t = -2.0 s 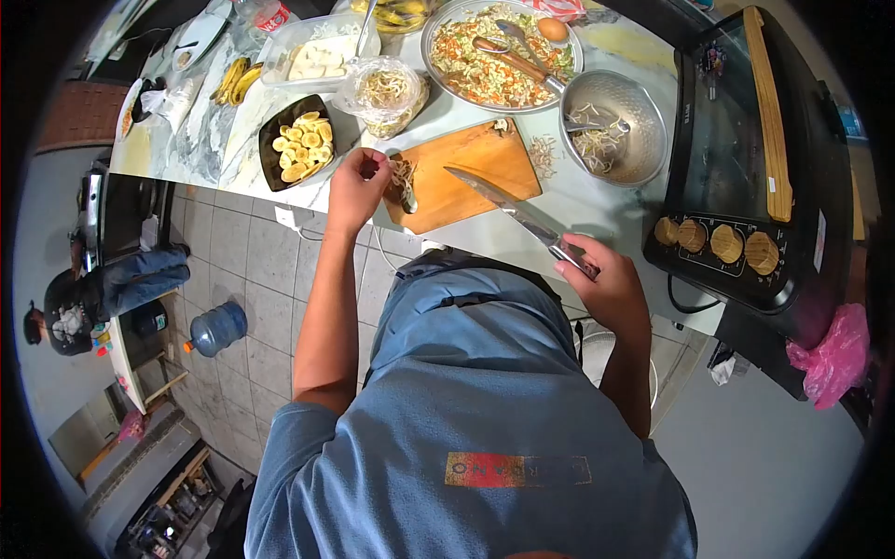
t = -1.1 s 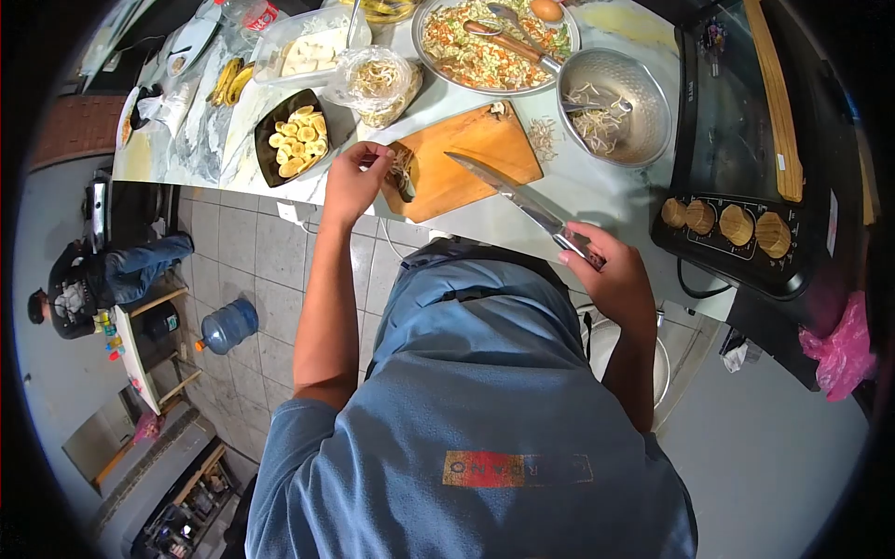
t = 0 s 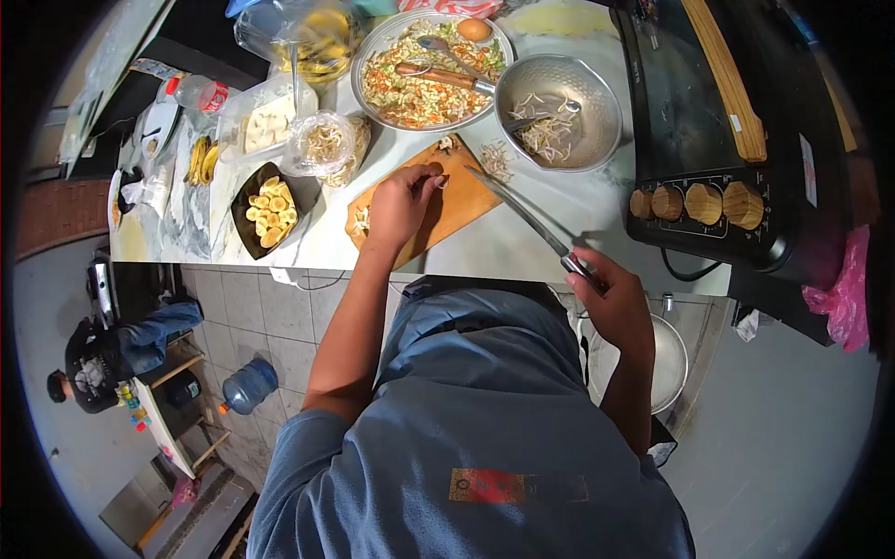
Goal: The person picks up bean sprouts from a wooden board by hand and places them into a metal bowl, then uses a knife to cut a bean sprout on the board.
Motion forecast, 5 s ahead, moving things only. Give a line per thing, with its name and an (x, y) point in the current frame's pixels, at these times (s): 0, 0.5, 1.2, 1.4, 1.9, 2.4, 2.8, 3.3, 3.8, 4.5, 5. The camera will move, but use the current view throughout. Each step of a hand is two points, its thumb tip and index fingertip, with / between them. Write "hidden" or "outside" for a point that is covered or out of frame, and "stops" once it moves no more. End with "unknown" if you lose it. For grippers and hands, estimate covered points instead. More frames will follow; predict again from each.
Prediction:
long steel kitchen knife: (538, 228) (520, 225) (513, 222) (514, 222) (515, 224) (515, 225) (516, 225) (514, 224) (518, 226) (562, 222) (573, 247)
curved white bean sprout: (442, 180) (441, 181) (439, 179) (439, 178) (441, 179) (444, 178) (442, 179) (445, 178) (447, 179) (461, 157) (527, 111)
left hand: (437, 182)/(432, 176) (431, 189)/(422, 176) (441, 187)/(429, 176) (442, 184)/(428, 176) (441, 183)/(430, 178) (442, 183)/(430, 178) (442, 183)/(430, 178) (442, 184)/(430, 179) (442, 182)/(435, 178) (455, 160)/(446, 158) (522, 115)/(518, 105)
right hand: (569, 280)/(575, 253) (555, 262)/(553, 241) (547, 256)/(546, 238) (549, 258)/(548, 242) (551, 262)/(548, 244) (548, 261)/(548, 245) (547, 261)/(548, 246) (544, 260)/(545, 243) (549, 267)/(550, 248) (584, 270)/(586, 252) (594, 293)/(593, 274)

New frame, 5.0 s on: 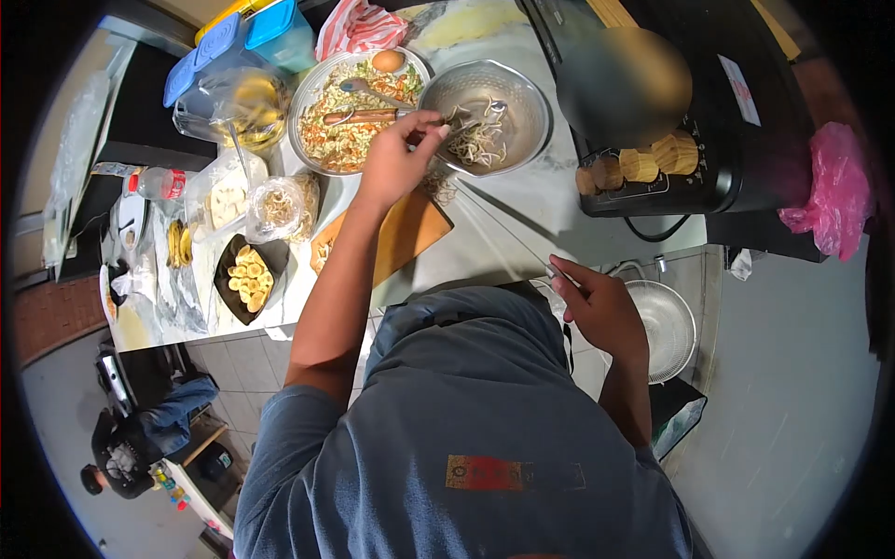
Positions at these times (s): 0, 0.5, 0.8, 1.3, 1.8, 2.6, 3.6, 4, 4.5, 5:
long steel kitchen knife: (524, 243) (453, 240) (429, 238) (433, 235) (467, 227) (465, 241) (451, 249) (462, 236) (508, 243) (502, 251)
short white bean sprout: hidden hidden hidden hidden (366, 211) (375, 219) (378, 221) (377, 222) (429, 159) hidden
left hand: (442, 132)/(438, 124) (332, 230)/(329, 223) (316, 252)/(312, 245) (321, 243)/(315, 242) (360, 213)/(363, 206) (372, 222)/(368, 216) (379, 222)/(369, 225) (377, 223)/(369, 224) (424, 162)/(416, 165) (401, 162)/(399, 164)
right hand: (554, 282)/(553, 263) (493, 266)/(495, 247) (469, 260)/(473, 239) (471, 257)/(476, 236) (502, 255)/(506, 234) (503, 269)/(504, 250) (486, 275)/(486, 256) (494, 264)/(496, 247) (540, 280)/(541, 263) (536, 286)/(536, 267)

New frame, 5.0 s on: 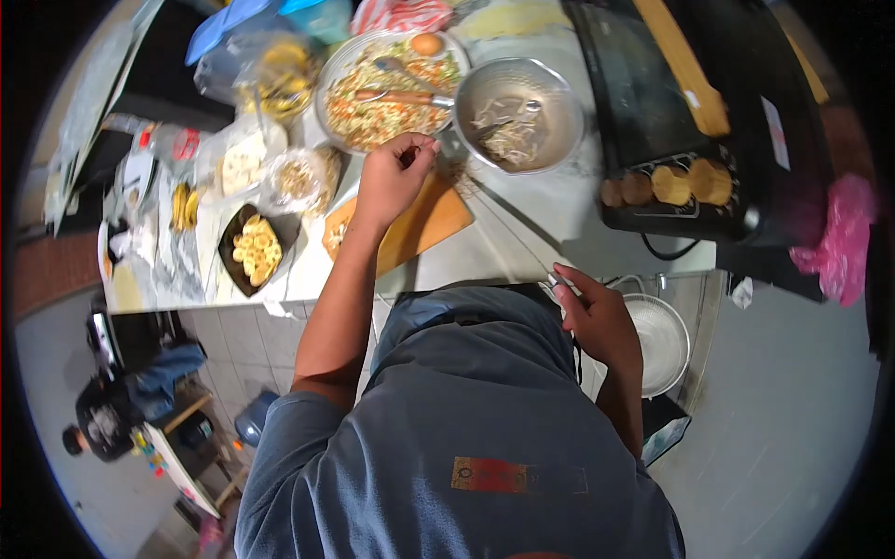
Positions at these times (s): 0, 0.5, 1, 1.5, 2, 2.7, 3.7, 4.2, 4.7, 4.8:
long steel kitchen knife: (524, 252) (468, 237) (467, 237) (468, 239) (466, 243) (474, 241) (542, 262) (482, 240) stops
left hand: (433, 148)/(430, 150) (329, 235)/(326, 234) (334, 226)/(328, 233) (329, 224)/(326, 230) (331, 229)/(327, 222) (337, 220)/(336, 217) (423, 136)/(420, 135) (334, 238)/(326, 235) (345, 240)/(337, 240) (343, 239)/(335, 240)
right hand: (556, 290)/(555, 271) (512, 267)/(510, 247) (509, 263)/(509, 242) (509, 265)/(509, 244) (508, 270)/(508, 247) (516, 275)/(517, 250) (574, 306)/(575, 279) (527, 269)/(523, 241) stops

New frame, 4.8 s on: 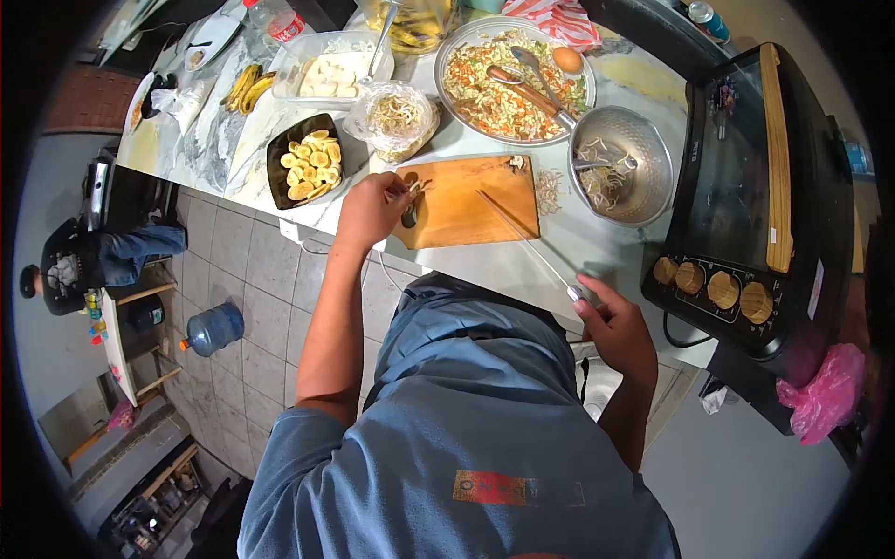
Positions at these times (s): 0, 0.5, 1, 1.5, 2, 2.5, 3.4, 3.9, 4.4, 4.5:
long steel kitchen knife: (547, 263) (554, 267) (555, 271) (557, 268) (522, 257) stops
bean sprout with brown root: (420, 184) (444, 175) (454, 177) (461, 186) (458, 190) stops
left hand: (411, 196)/(401, 193) (443, 188)/(436, 178) (452, 190)/(450, 167) (462, 195)/(451, 180) (449, 200)/(439, 193) (451, 200)/(439, 195) (450, 199)/(441, 190) (448, 197)/(440, 187) stops
right hand: (576, 306)/(580, 280) (578, 309)/(584, 286) (577, 312)/(583, 290) (579, 311)/(584, 290) (553, 302)/(551, 285) (550, 294)/(549, 279) stops

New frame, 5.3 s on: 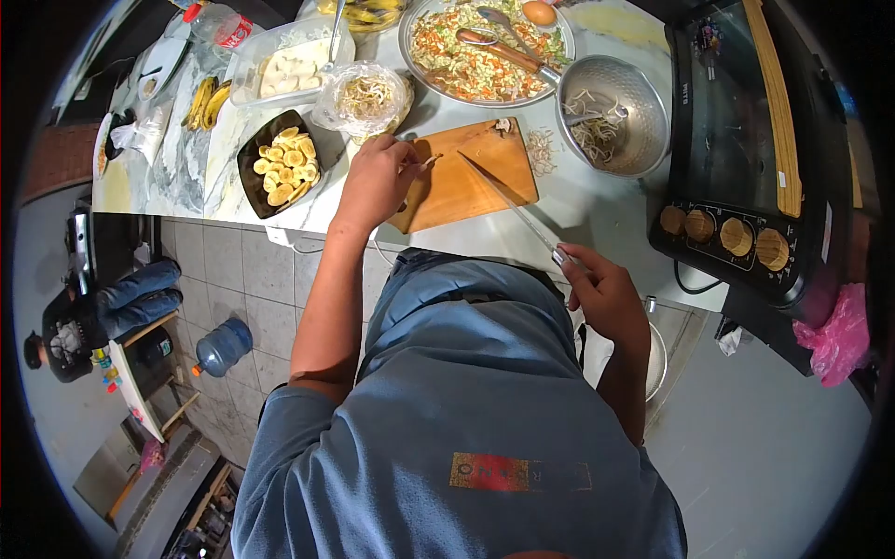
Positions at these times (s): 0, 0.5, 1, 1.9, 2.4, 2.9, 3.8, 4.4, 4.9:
long steel kitchen knife: (530, 224) (590, 226) (550, 227) (542, 221) (551, 215) (537, 218) (545, 220) (537, 224) (538, 221)
bean sprout with brown root: (429, 161) (468, 148) (472, 154) (470, 155) (467, 158) (463, 160) (454, 163) (449, 161) (443, 161)
left hand: (420, 167)/(410, 163) (454, 157)/(443, 150) (467, 166)/(455, 156) (465, 167)/(452, 159) (461, 169)/(447, 159) (455, 171)/(443, 161) (448, 172)/(435, 162) (447, 170)/(433, 159) (441, 170)/(427, 163)
right hand: (566, 264)/(562, 250) (609, 268)/(606, 254) (584, 269)/(578, 254) (574, 262)/(566, 250) (579, 259)/(575, 247) (569, 261)/(565, 247) (577, 260)/(572, 248) (573, 265)/(566, 252) (567, 264)/(561, 250)

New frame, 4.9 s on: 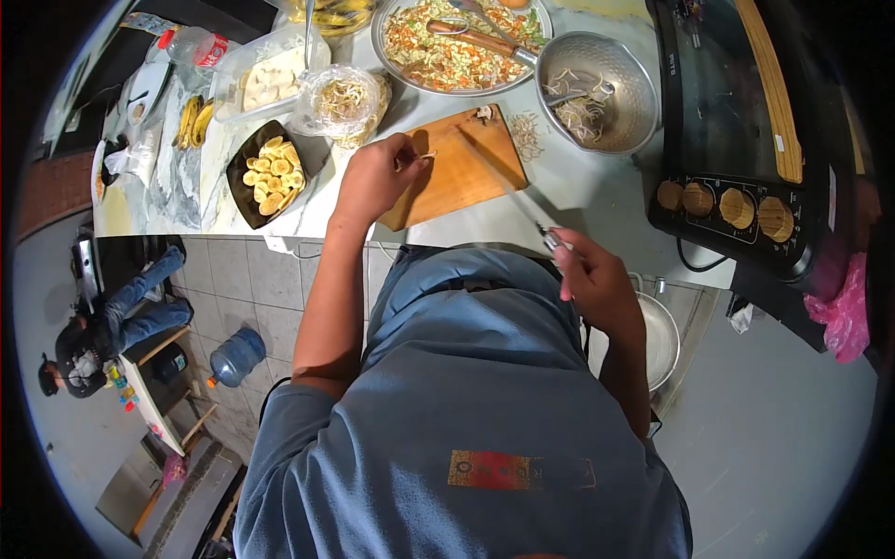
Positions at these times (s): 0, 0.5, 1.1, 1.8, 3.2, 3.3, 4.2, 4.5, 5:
long steel kitchen knife: (526, 207) (587, 214) (576, 216) (526, 212) (536, 213) (537, 213) (572, 231) (572, 233) (589, 239)
bean sprout with brown root: (425, 155) (428, 151) (427, 155) (423, 154) (425, 155) (426, 155) (448, 151) hidden hidden
left hand: (425, 164)/(410, 158) (428, 160)/(414, 154) (423, 160)/(412, 154) (420, 159)/(407, 155) (422, 161)/(411, 156) (422, 161)/(411, 157) (449, 156)/(437, 152) (475, 150)/(470, 135) (521, 160)/(535, 153)
right hand: (559, 249)/(553, 235) (600, 257)/(599, 244) (586, 262)/(586, 249) (550, 260)/(548, 251) (557, 262)/(557, 251) (557, 264)/(556, 252) (591, 283)/(590, 265) (596, 287)/(592, 269) (609, 304)/(616, 276)

